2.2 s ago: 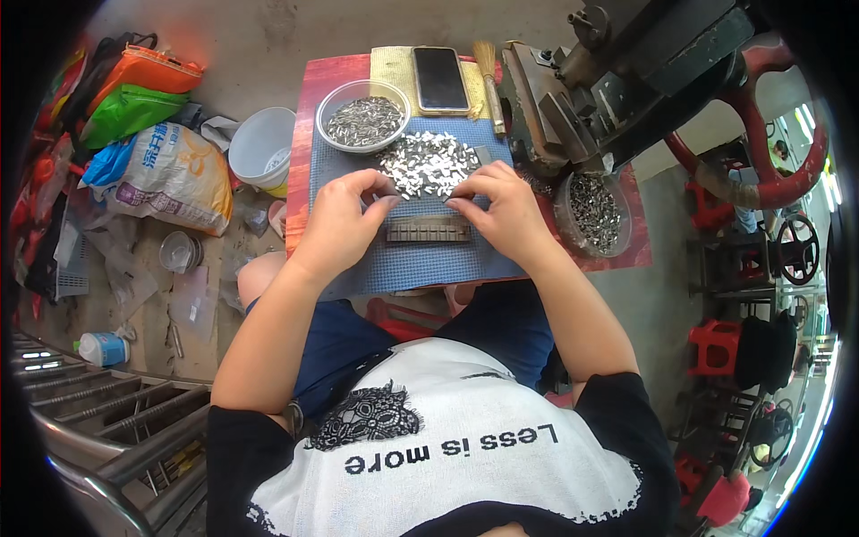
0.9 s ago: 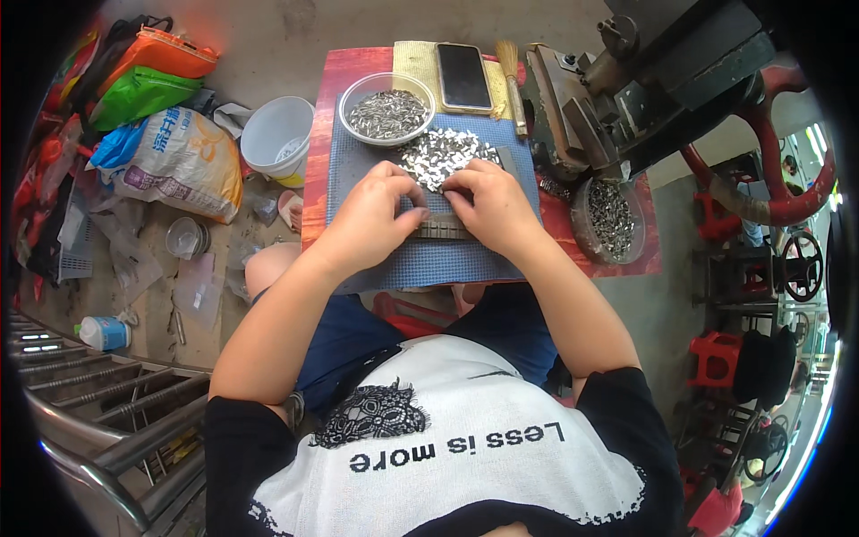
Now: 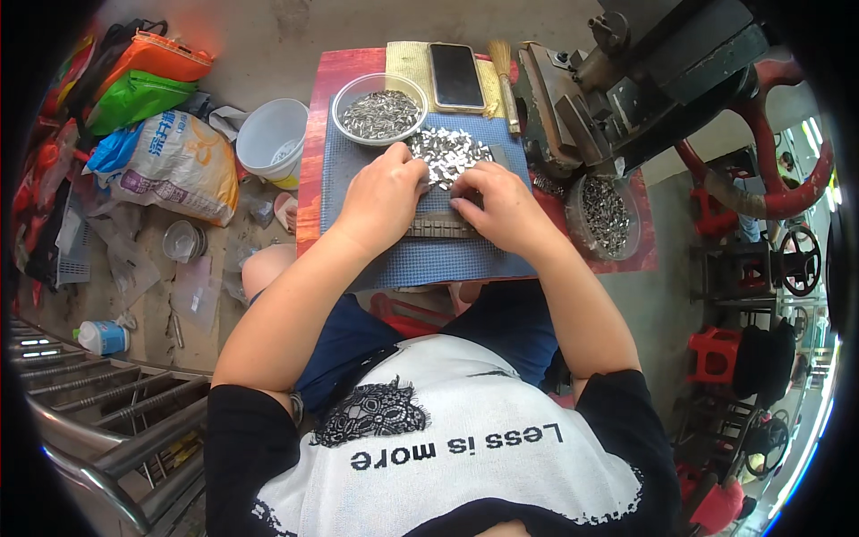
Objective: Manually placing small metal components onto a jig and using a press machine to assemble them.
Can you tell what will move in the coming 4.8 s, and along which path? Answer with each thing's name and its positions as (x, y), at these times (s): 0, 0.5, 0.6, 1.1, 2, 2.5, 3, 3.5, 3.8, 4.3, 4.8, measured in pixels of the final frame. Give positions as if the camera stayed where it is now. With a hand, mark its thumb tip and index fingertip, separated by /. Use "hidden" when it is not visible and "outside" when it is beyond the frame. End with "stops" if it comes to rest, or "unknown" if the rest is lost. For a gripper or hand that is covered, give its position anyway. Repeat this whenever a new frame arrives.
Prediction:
left hand: (419, 187)/(420, 178) (411, 208)/(407, 199) (417, 217)/(412, 208) (424, 217)/(423, 209) (432, 217)/(432, 208) (430, 226)/(433, 216) (360, 131)/(353, 119) (395, 127)/(394, 114) (395, 121)/(398, 111) (389, 112)/(392, 99) (387, 102)/(391, 92)
right hand: (457, 208)/(460, 196) (462, 229)/(463, 222) (458, 208)/(458, 200) (465, 199)/(471, 188) (469, 225)/(466, 216) (464, 241)/(467, 220) (457, 237)/(458, 216) (444, 184)/(448, 164) (398, 108)/(411, 109) (379, 98)/(394, 105) (382, 86)/(394, 97)

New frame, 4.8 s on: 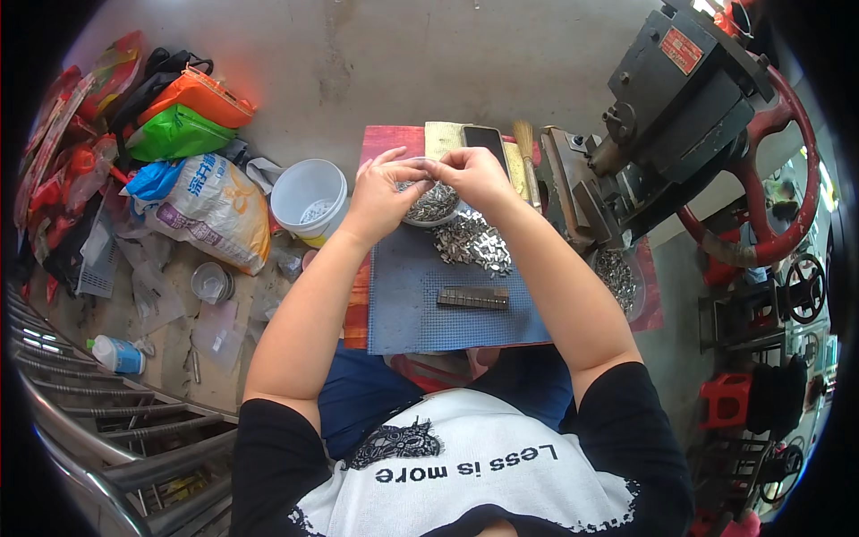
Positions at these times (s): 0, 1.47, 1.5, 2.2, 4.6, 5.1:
slotted dark metal jig bar: (472, 298) (457, 293) (457, 296) (451, 295) (469, 295) (469, 297)
left hand: (429, 184)/(431, 175) (438, 282)/(430, 269) (443, 293)/(432, 277) (446, 301)/(434, 289) stops
right hand: (424, 168)/(434, 179) (447, 279)/(456, 275) (447, 282)/(456, 278) (459, 290)/(465, 282) (488, 293)/(495, 283) (488, 244)/(496, 241)

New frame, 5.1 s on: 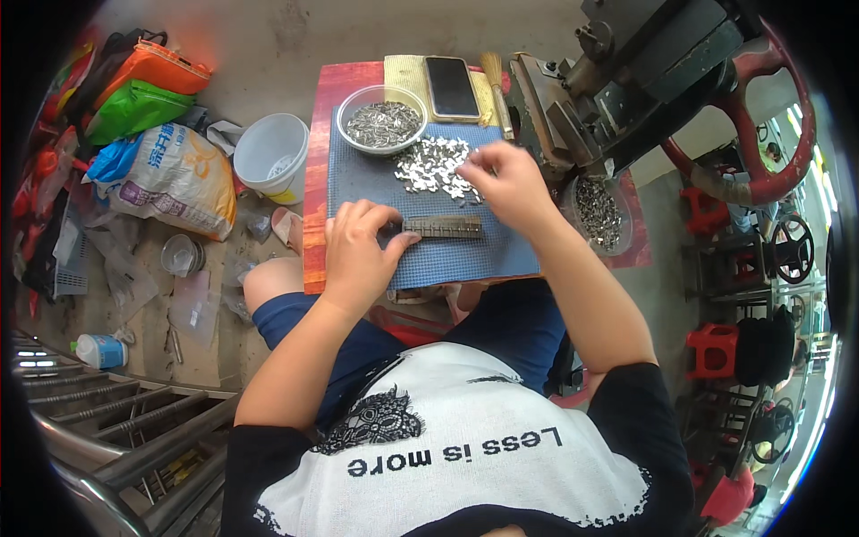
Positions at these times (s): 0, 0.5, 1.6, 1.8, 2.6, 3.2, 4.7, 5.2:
slotted dark metal jig bar: (440, 228) (441, 231) (443, 236) (530, 145) (567, 135) (570, 131) (622, 202) (593, 198)
flat grey metal cover strip: (497, 171) (499, 171) (444, 231) (543, 136) (582, 128) (584, 125) (633, 196) (620, 188)
left hand: (415, 237)/(399, 225) (417, 237)/(403, 225) (420, 236)/(411, 218) (503, 188)/(475, 118) (584, 174)/(550, 86) (582, 169)/(539, 76) (614, 228)/(643, 127) (585, 230)/(597, 130)
right hand: (458, 170)/(467, 168) (505, 178)/(518, 175) (468, 246)/(467, 227) (545, 163)/(553, 148) (591, 126)/(584, 131) (741, 169)/(761, 188) (637, 190)/(621, 189) (614, 198)/(618, 194)

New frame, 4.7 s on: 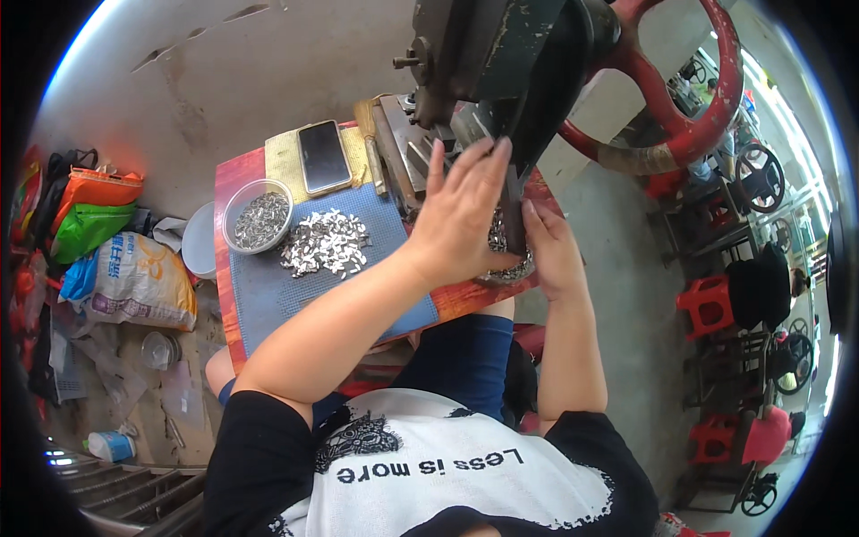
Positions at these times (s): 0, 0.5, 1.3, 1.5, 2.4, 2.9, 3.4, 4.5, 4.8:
slotted dark metal jig bar: (513, 222) (469, 234) (305, 306) (318, 312) (326, 310) (305, 319) stops
flat grey metal cover strip: (515, 215) (513, 205) (355, 241) stops
left hand: (509, 253)/(498, 137) (474, 266)/(444, 163) (316, 304)/(307, 284) (324, 318)/(313, 298) (335, 313)/(327, 297) (322, 324)/(311, 306) (309, 308)/(302, 292) (304, 315)/(301, 307) (306, 311)/(308, 299)
right hand: (531, 200)/(516, 203) (510, 216)/(517, 209) (339, 311)/(335, 290) (357, 273)/(352, 264) (374, 292)/(373, 276) (328, 267)/(323, 249) (318, 261)/(315, 253) (360, 295)/(358, 285) (368, 303)/(365, 293)

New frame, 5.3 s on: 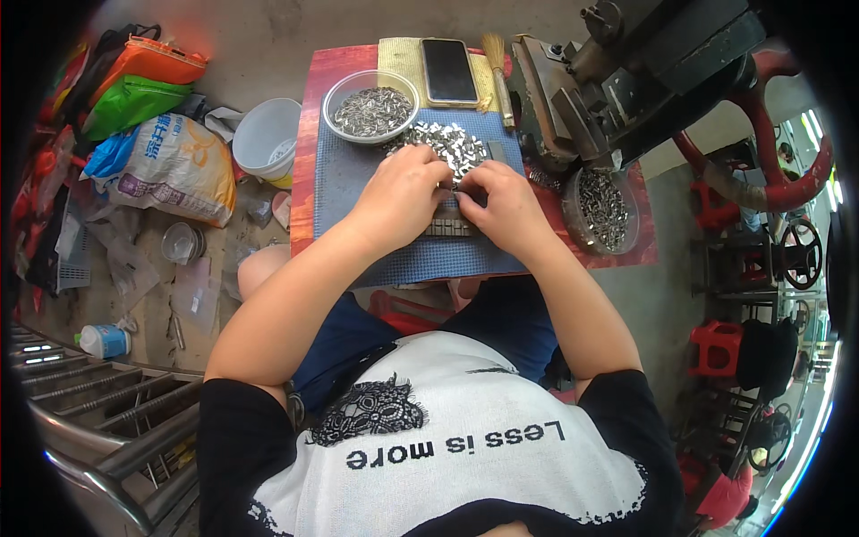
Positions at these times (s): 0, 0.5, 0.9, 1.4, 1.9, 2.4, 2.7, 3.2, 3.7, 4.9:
left hand: (437, 194)/(444, 183) (403, 212)/(403, 206) (401, 226)/(402, 216) (420, 192)/(418, 182) (413, 227)/(412, 218) (412, 187)/(412, 180) (412, 193)/(408, 184) (409, 233)/(401, 211) (356, 129)/(355, 110) (379, 109)/(385, 95)
right hand: (464, 195)/(468, 190) (457, 228)/(459, 218) (451, 186)/(452, 178) (447, 221)/(449, 211) (440, 222)/(442, 211) (439, 193)/(443, 181) (433, 227)/(436, 215) (475, 190)/(476, 188) (470, 205)/(475, 203) (376, 94)/(391, 98)

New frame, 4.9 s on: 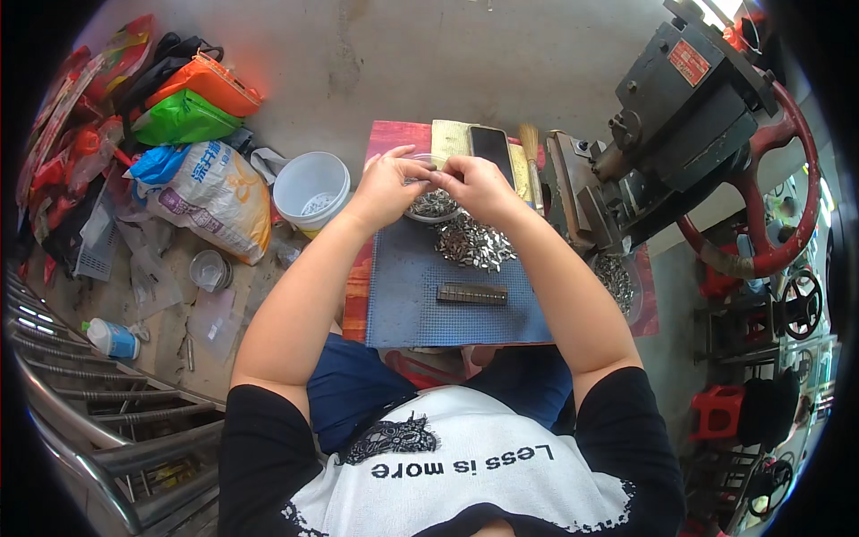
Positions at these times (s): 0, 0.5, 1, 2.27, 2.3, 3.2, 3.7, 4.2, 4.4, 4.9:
slotted dark metal jig bar: (471, 294) (471, 294) (471, 294) (449, 289) (449, 289) (461, 290) (469, 292) stops
left hand: (433, 190)/(438, 177) (433, 179)/(430, 168) (431, 182)/(415, 171) (445, 297)/(434, 283) stops
right hand: (434, 177)/(443, 182) (429, 164)/(434, 165) (431, 169)/(435, 176) (441, 285)/(449, 276) (444, 285)/(451, 276) (477, 288)/(483, 277) (490, 288)/(489, 278) (468, 235)/(473, 227) (448, 196)/(452, 190) (459, 212)/(465, 207)

